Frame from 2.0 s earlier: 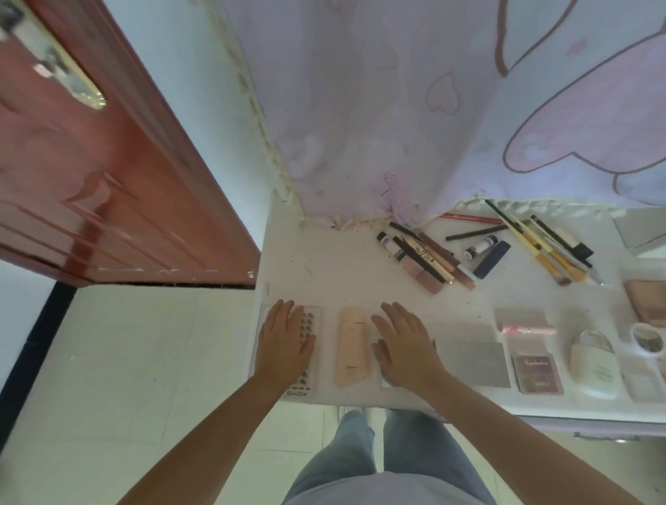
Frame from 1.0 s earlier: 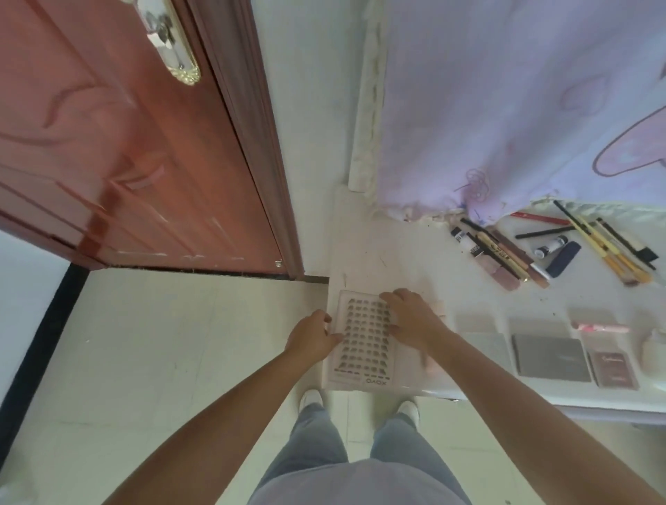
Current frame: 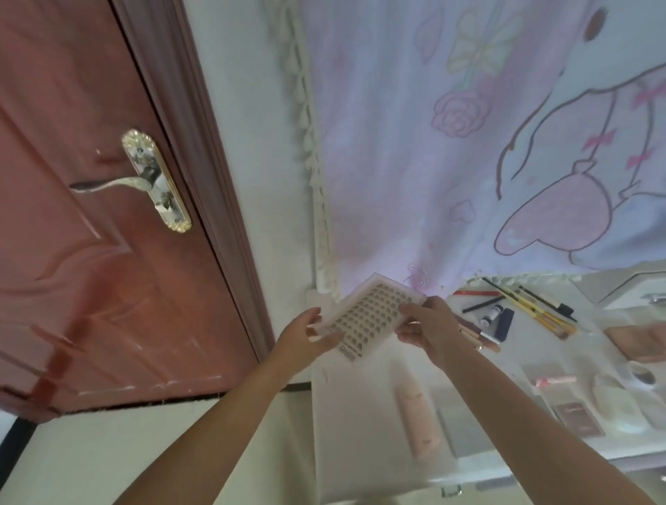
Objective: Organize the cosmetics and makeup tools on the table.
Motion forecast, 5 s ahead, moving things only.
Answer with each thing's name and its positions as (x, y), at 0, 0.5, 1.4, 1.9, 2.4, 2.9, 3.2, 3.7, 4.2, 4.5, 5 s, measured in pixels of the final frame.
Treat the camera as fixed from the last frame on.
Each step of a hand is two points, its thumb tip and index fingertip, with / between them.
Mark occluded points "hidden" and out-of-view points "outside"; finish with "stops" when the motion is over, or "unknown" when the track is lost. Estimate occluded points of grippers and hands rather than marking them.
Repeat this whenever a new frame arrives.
clear false eyelash case: (370, 317) (387, 236) (379, 244) (399, 198) (386, 258) (382, 332) (415, 333) (411, 305) (401, 307) (386, 349) (353, 425)
left hand: (343, 332)/(322, 303) (344, 235)/(341, 225) (368, 228)/(355, 231) (375, 182)/(349, 187) (390, 260)/(379, 205) (398, 298)/(404, 278) (386, 271)/(410, 303) (391, 265)/(394, 260) (390, 307)/(381, 260) (338, 355)/(348, 321) (327, 470)/(319, 437)
right hand: (397, 308)/(399, 306) (409, 243)/(426, 235) (414, 233)/(426, 181) (444, 212)/(436, 196) (407, 294)/(393, 239) (385, 326)/(390, 305) (405, 285)/(411, 280) (402, 332)/(392, 255) (404, 311)/(377, 273) (412, 294)/(387, 302) (365, 334)/(364, 339)

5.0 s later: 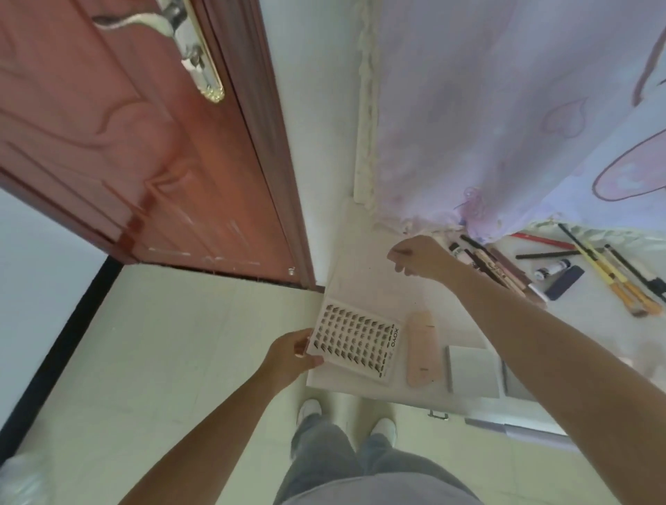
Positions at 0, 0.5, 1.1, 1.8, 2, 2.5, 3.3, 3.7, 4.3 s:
clear false eyelash case: (356, 335) (360, 349) (365, 351) (370, 354) stops
peach cosmetic tube: (421, 349) (421, 349) (430, 352) (546, 253) (614, 217) (539, 246) (424, 348) (446, 368) (440, 378)
left hand: (319, 364)/(320, 336) (328, 372)/(319, 345) (339, 357)/(319, 327) (500, 244)/(448, 253) (528, 205)/(477, 233) (452, 207)/(446, 243) (402, 358)/(410, 360) (420, 380)/(412, 367) (413, 402)/(422, 406)
right hand: (389, 253)/(387, 259) (381, 265)/(380, 266) (413, 316)/(422, 315) (525, 193)/(499, 212) (551, 159)/(531, 170) (518, 208)/(515, 206) (436, 316)/(426, 313) (431, 327)/(424, 324) (435, 332)/(427, 328)

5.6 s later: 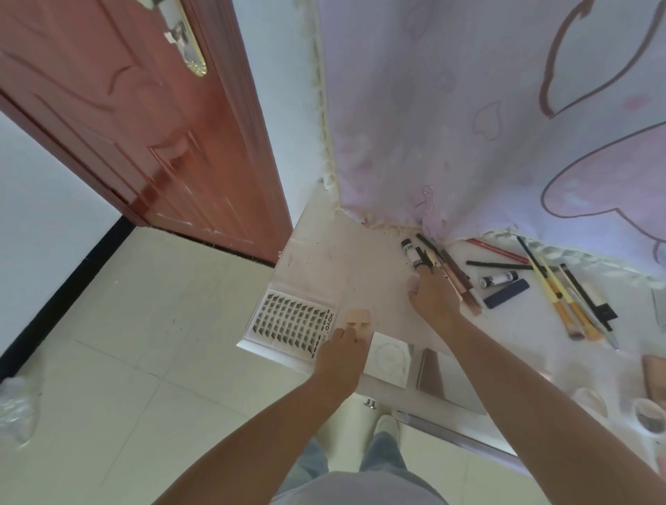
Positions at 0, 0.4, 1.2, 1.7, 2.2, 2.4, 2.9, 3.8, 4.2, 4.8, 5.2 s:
peach cosmetic tube: (356, 328) (355, 327) (347, 352) stops
dusty pink lip tint bottle: (427, 279) (423, 280) (419, 287) (421, 278) (420, 269) (418, 272) (398, 262) (405, 284) (402, 286) (386, 284) (336, 293)
left hand: (348, 354)/(356, 335) (349, 353)/(356, 335) (407, 280)/(405, 277) (398, 242)/(396, 282) (418, 266)/(408, 280) (402, 282)/(401, 284) (379, 259)/(383, 272) (385, 276)/(394, 292) (380, 277)/(389, 304) (368, 282)/(374, 296) (328, 291)/(333, 307)
right hand: (416, 287)/(422, 271) (414, 291)/(420, 295) (441, 261)/(434, 291) (450, 250)/(439, 276) (443, 261)/(432, 252) (434, 279)/(434, 266) (422, 263)/(414, 242) (418, 267)/(413, 265) (424, 289)/(411, 271) (407, 267)/(400, 277) (366, 282)/(351, 272)

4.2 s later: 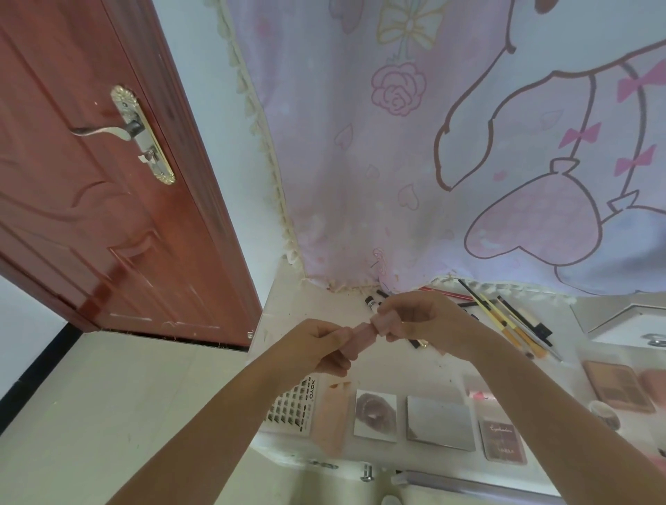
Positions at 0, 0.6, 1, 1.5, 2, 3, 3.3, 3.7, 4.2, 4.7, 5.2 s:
dusty pink lip tint bottle: (369, 332) (357, 333) (315, 350) (312, 368) (325, 320) (300, 286) (306, 286) stops
small square silver compact: (376, 415) (376, 415) (376, 415) (376, 415) (376, 415) (376, 415) (376, 415) (368, 413) (370, 366) (394, 364) (383, 363)
left hand: (351, 329)/(363, 351) (341, 336)/(348, 347) (308, 351)/(315, 364) (318, 374)/(316, 389) (326, 342)/(327, 340) (302, 295)/(305, 301) (305, 299)/(304, 299) (308, 295)/(302, 300) (332, 370)/(336, 344) (380, 387)/(376, 351) (370, 363)/(370, 366)
right hand: (388, 333)/(375, 319) (371, 317)/(367, 326) (340, 338)/(326, 331) (335, 364)/(321, 355) (340, 315)/(332, 302) (361, 361)/(359, 354) (353, 399)/(360, 373) (362, 453)/(365, 401) (365, 390)/(370, 364) (386, 391)/(386, 372) (376, 364)/(390, 371)

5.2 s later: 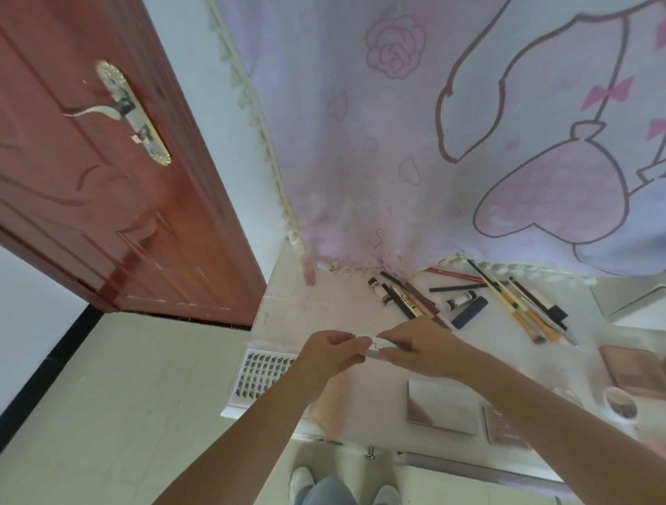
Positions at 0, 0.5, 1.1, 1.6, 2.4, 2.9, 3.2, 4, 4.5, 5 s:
small square silver compact: (377, 347) (380, 360) (387, 395) (385, 387) stops
rectangular silver powder compact: (441, 406) (441, 406) (441, 406) (441, 406) (438, 404) (426, 367) (415, 269) (409, 298) (422, 351) (454, 399)
left hand: (367, 346)/(368, 349) (371, 373)/(358, 348) (369, 431)/(375, 372) (366, 418)/(364, 380) (371, 407)/(370, 381) (413, 383)/(404, 339) (395, 281)/(405, 255) (378, 321)/(398, 272) (397, 369)/(404, 332) (429, 421)/(422, 399)
right hand: (372, 347)/(388, 355) (382, 368)/(384, 373) (401, 355)/(404, 372) (385, 346)/(387, 360) (432, 418)/(420, 372) (437, 400)/(427, 355) (419, 286)/(409, 262) (418, 292)/(403, 269) (435, 325)/(425, 333) (455, 363)/(455, 383)

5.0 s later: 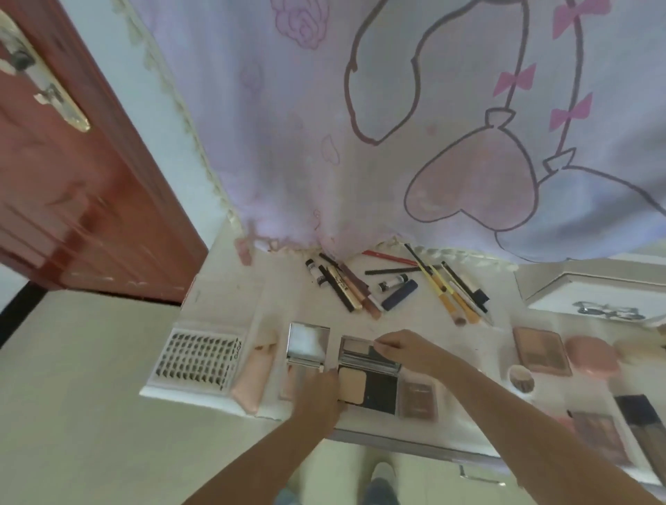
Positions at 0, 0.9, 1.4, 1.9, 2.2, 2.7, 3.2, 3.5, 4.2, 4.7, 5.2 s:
small four-color eyeshadow palette: (418, 400) (417, 399) (427, 385) (460, 293) (450, 305) (426, 402) (431, 423) (434, 416) (443, 418) (466, 428) (466, 428)
slim pink lip gloss tube: (417, 359) (417, 359) (417, 359) (417, 359) (417, 359) (417, 359) (417, 359) (424, 361) (503, 361) (503, 361) hidden
white oval sunscreen bottle: (471, 399) (471, 399) (471, 399) (471, 399) (471, 399) (471, 399) (471, 399) (471, 399) (475, 401) (484, 394) (532, 325)
left hand: (344, 397)/(342, 376) (352, 458)/(359, 426) (410, 403)/(400, 351) (437, 320)/(447, 273) (430, 332)/(444, 277) (410, 416)/(407, 390) (412, 424)/(410, 431) (415, 419)/(407, 415) (417, 422)/(408, 411) (462, 424)/(439, 374) (523, 320)/(499, 308)
right hand: (370, 343)/(368, 361) (422, 446)/(418, 402) (421, 407)/(416, 360) (452, 326)/(444, 274) (463, 290)/(445, 267) (441, 381)/(441, 382) (451, 405)/(454, 401) (437, 360)/(434, 360) (465, 423)/(457, 364) (485, 376)/(484, 364) (537, 299)/(548, 321)

